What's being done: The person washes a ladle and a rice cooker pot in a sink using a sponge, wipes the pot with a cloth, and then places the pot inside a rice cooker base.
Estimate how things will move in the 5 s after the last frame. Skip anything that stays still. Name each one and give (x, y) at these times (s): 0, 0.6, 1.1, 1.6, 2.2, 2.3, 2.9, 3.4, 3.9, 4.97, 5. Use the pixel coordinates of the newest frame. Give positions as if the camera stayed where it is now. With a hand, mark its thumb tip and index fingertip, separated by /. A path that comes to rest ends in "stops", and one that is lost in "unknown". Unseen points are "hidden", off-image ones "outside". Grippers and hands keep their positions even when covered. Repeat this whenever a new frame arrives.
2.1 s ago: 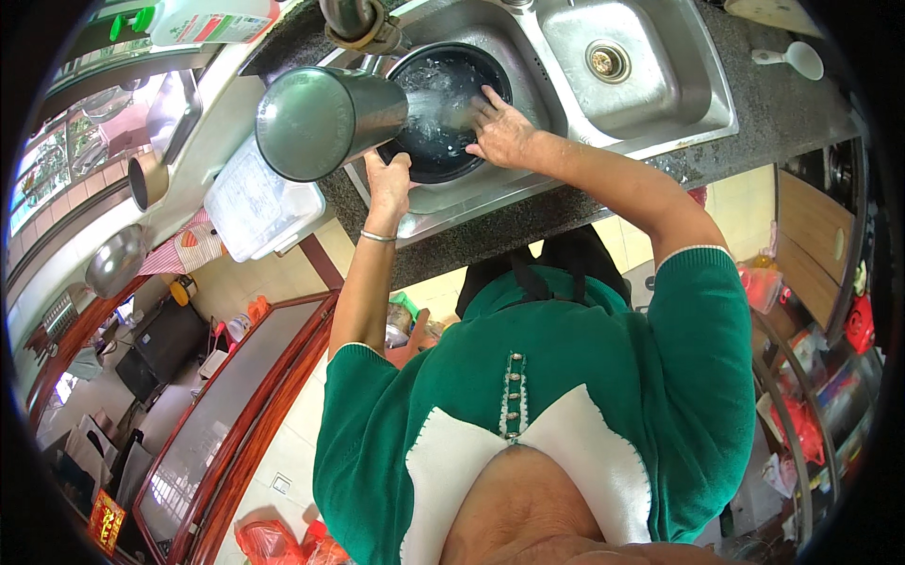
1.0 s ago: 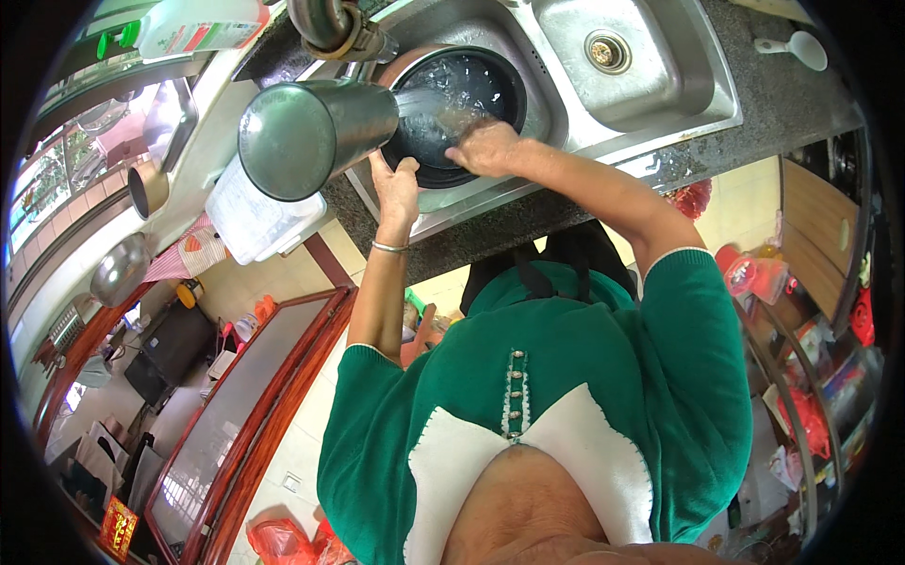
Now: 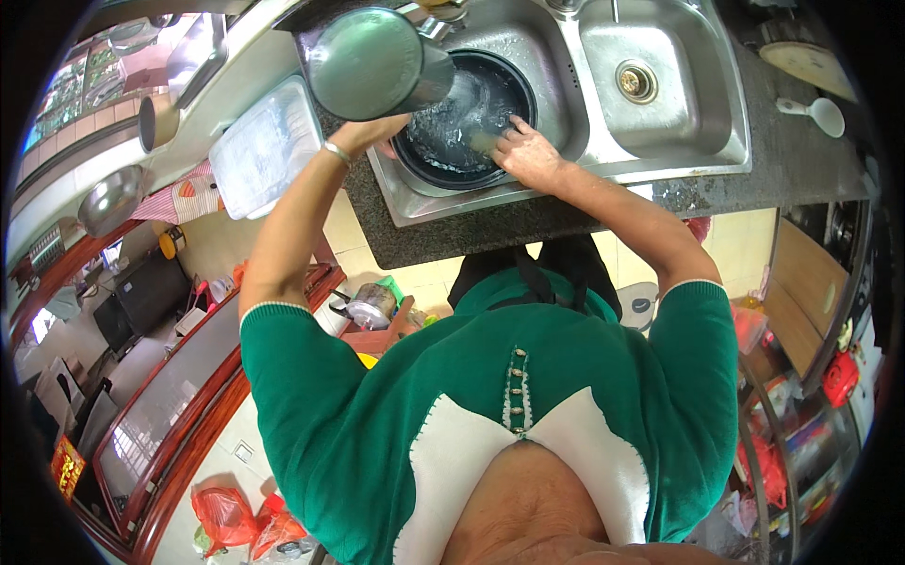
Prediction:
copper rice cooker pot with black interior: (464, 120) (485, 94) (477, 102) (470, 113) (482, 127) stops
yellowish sponge: (484, 141) (459, 133) (460, 144) (488, 82) (484, 131) (472, 140) (467, 130) (463, 122) (432, 141) (426, 136) (421, 133)
left hand: (408, 115)/(410, 112) (463, 138)/(456, 136) (449, 145)/(425, 128) (449, 165)/(436, 145) (464, 177)/(445, 160) (464, 176)/(446, 159) (468, 175)/(446, 165) (467, 172)/(444, 164) (460, 173)/(436, 166) (458, 174)/(447, 166) (458, 174)/(451, 166)
right hand: (509, 160)/(503, 155) (480, 161)/(479, 153) (473, 165)/(475, 155) (503, 115)/(501, 95) (493, 150)/(479, 134) (478, 159)/(466, 148) (482, 114)/(468, 102) (469, 119)/(457, 112) (442, 149)/(433, 144) (436, 152)/(434, 147) (428, 142)/(427, 138)

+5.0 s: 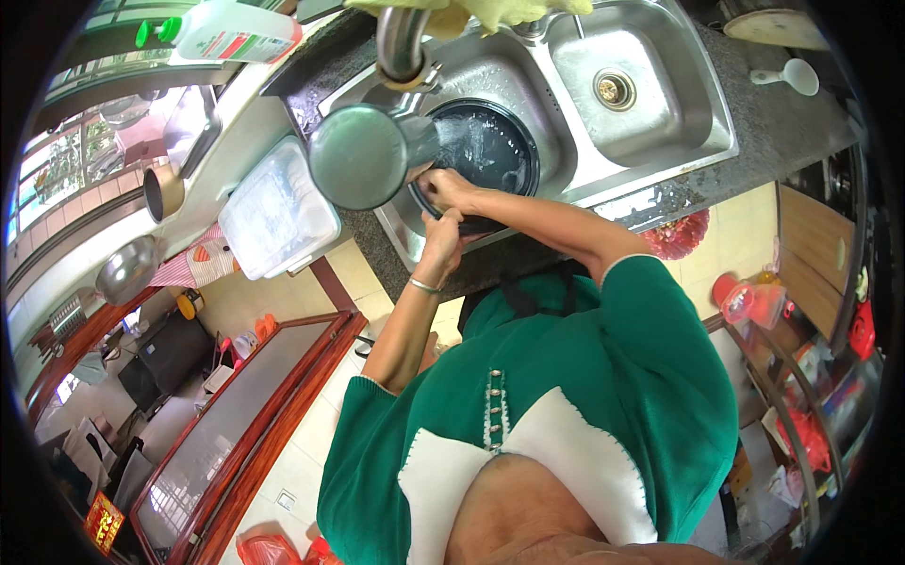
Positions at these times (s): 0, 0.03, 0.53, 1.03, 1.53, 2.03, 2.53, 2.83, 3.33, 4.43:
copper rice cooker pot with black interior: (474, 162) (471, 165) (455, 162) (385, 149) (315, 146) (448, 137) (471, 138) (468, 138) (462, 143) (477, 126)
yellowish sponge: (423, 182) (418, 180) (448, 167) (452, 182) (488, 186) (527, 185) (522, 185) (520, 185) (527, 203) (490, 137)
left hand: (459, 215)/(448, 209) (459, 215)/(452, 208) (437, 210)/(396, 195) (390, 201)/(323, 197) (346, 201)/(289, 215) (443, 186)/(444, 178) (462, 176)/(468, 171) (453, 172)/(455, 175) (582, 64)/(562, 46) (427, 146)/(411, 133)
right hand: (435, 196)/(433, 192) (426, 188)/(424, 184) (455, 149)/(451, 139) (451, 160)/(448, 153) (485, 168)/(485, 162) (529, 171)/(530, 168) (526, 166)/(528, 165) (523, 168)/(524, 165) (522, 170)/(521, 157) (484, 129)/(482, 120)

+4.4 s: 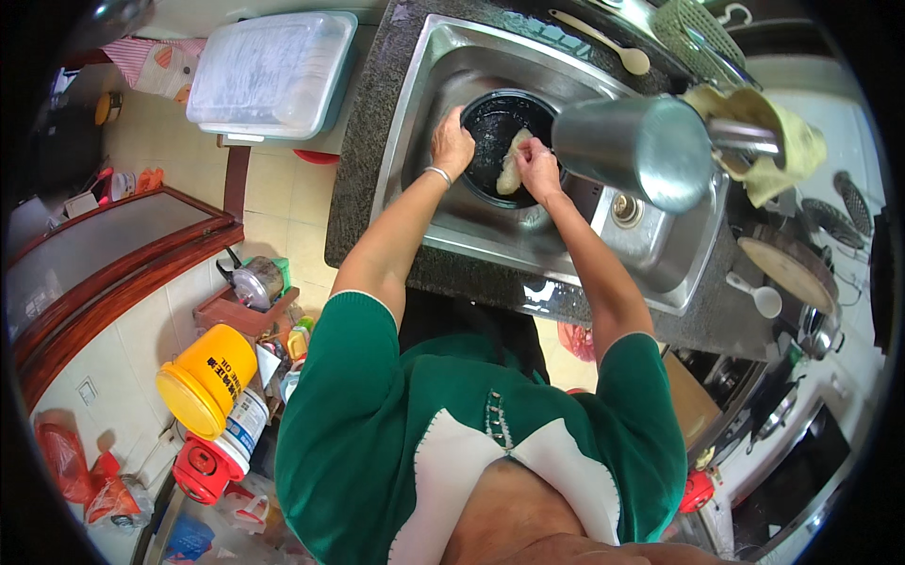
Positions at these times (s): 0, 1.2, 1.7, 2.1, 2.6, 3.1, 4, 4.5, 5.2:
copper rice cooker pot with black interior: (509, 148) (515, 157) (516, 157) (527, 154) (513, 152) (514, 155) (515, 157) (510, 155) (524, 154)
yellowish sponge: (512, 165) (505, 152) (486, 153) (524, 157) (517, 141) (494, 172) (498, 188) (499, 182) (495, 163)
left hand: (461, 130)/(458, 108) (464, 133)/(466, 117) (465, 131)/(466, 119) (478, 125)/(480, 111) (464, 129)/(462, 116) (467, 130)/(466, 111) (467, 132)/(467, 119) (464, 130)/(462, 116) (476, 134)/(474, 123)
right hand: (514, 157)/(518, 148) (518, 141)/(522, 136) (487, 147)/(490, 140) (560, 142)/(552, 134) (520, 158)/(517, 146) (497, 182)/(497, 177) (497, 191)/(504, 180) (500, 183)/(509, 168) (493, 170)/(491, 164)

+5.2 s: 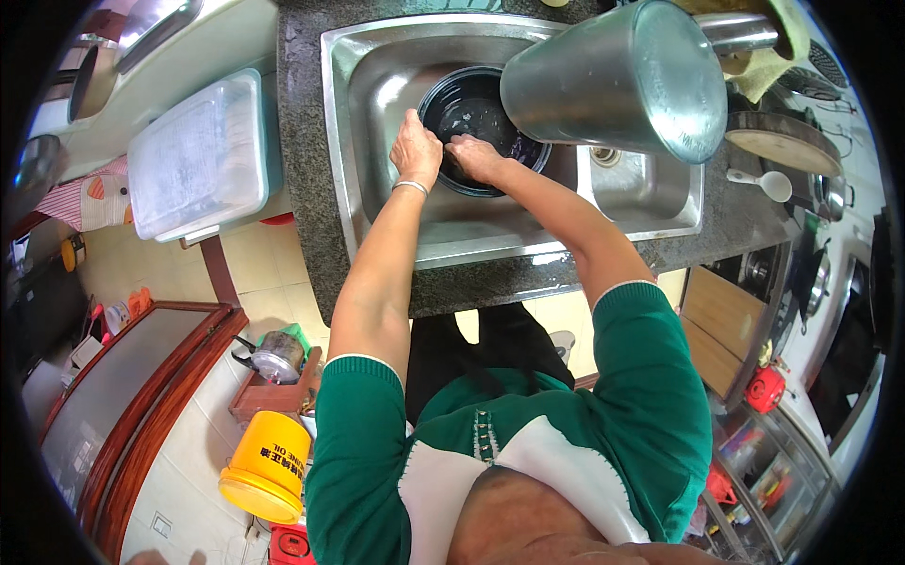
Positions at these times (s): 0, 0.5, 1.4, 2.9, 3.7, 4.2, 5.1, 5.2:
copper rice cooker pot with black interior: (481, 131) (468, 129) (469, 142) (470, 162) (460, 168) (472, 159) (479, 171) (472, 172)
yellowish sponge: (455, 153) (471, 159) (464, 152) (437, 136) hidden hidden hidden hidden
left hand: (424, 131)/(417, 122) (416, 125)/(409, 114) (413, 130)/(409, 100) (414, 131)/(417, 99) (408, 130)/(412, 99) (422, 133)/(423, 100) (422, 132)/(424, 100) (413, 131)/(413, 99)
right hand: (456, 160)/(452, 155) (471, 148)/(471, 145) (464, 166)/(454, 156) (463, 133)/(462, 123) (432, 144)/(425, 136) (479, 132)/(475, 122) (426, 138)/(434, 130) (423, 131)/(428, 126)

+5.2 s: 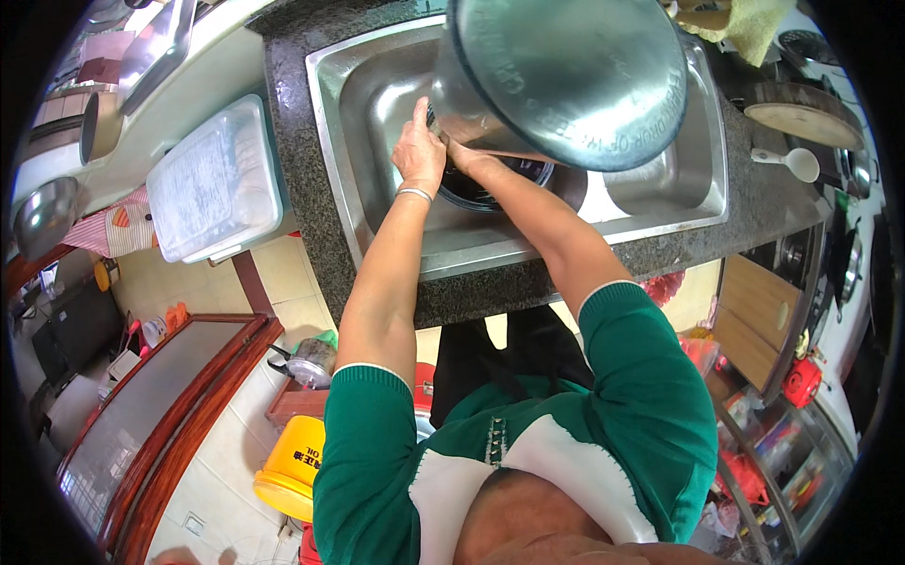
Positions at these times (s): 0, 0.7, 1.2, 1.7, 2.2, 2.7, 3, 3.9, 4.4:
copper rice cooker pot with black interior: (489, 172) (494, 165) (492, 150) (484, 147) (486, 151) (463, 153) (460, 148) (498, 171) (498, 157)
yellowish sponge: hidden hidden (478, 171) (488, 108) (485, 92) (425, 194) (474, 174) (452, 178) (425, 171)
left hand: (426, 134)/(423, 101) (440, 129)/(438, 97) (433, 126)/(420, 142) (442, 161)/(443, 169) (437, 186)/(434, 171) (393, 163)/(376, 111) (386, 152)/(367, 98) (428, 178)/(410, 115) (419, 171)/(400, 109)
right hand: (441, 132)/(446, 126) (464, 126)/(456, 112) (485, 177)/(492, 176) (488, 105)/(485, 108) (480, 85)/(475, 85) (436, 200)/(432, 186) (479, 175)/(476, 166) (470, 172)/(468, 172) (441, 170)/(434, 165)

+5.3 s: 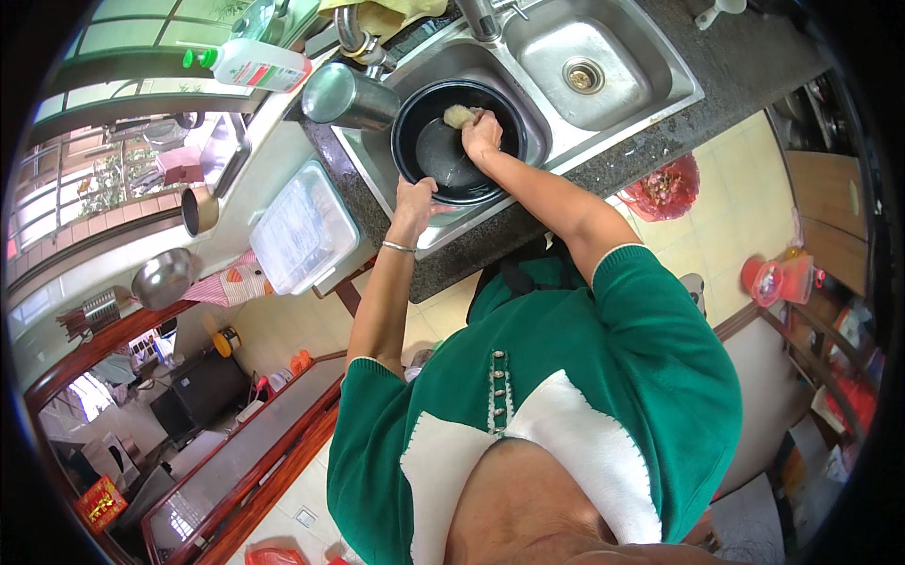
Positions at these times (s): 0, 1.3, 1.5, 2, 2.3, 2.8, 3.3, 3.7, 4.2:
copper rice cooker pot with black interior: (458, 141) (444, 139) (457, 146) (437, 133) (405, 129) (389, 135) (407, 135) (437, 134) (460, 134)
yellowish sponge: (458, 116) (422, 169) (426, 164) (435, 154) (441, 131) (501, 160) (515, 162) (530, 142) (530, 142)
left hand: (434, 184)/(430, 172) (412, 176)/(419, 172) (421, 184)/(428, 185) (407, 170)/(366, 146) (396, 173)/(345, 153) (388, 184)/(340, 167) (395, 180)/(352, 177) (402, 165)/(400, 164) (412, 129)/(413, 133)
right hand: (468, 120)/(477, 115) (438, 159)/(430, 153) (435, 144)/(435, 139) (451, 153)/(451, 148) (457, 136)/(455, 128) (517, 156)/(515, 156) (519, 155)/(520, 152) (528, 41)/(524, 48) (527, 19)/(516, 30)

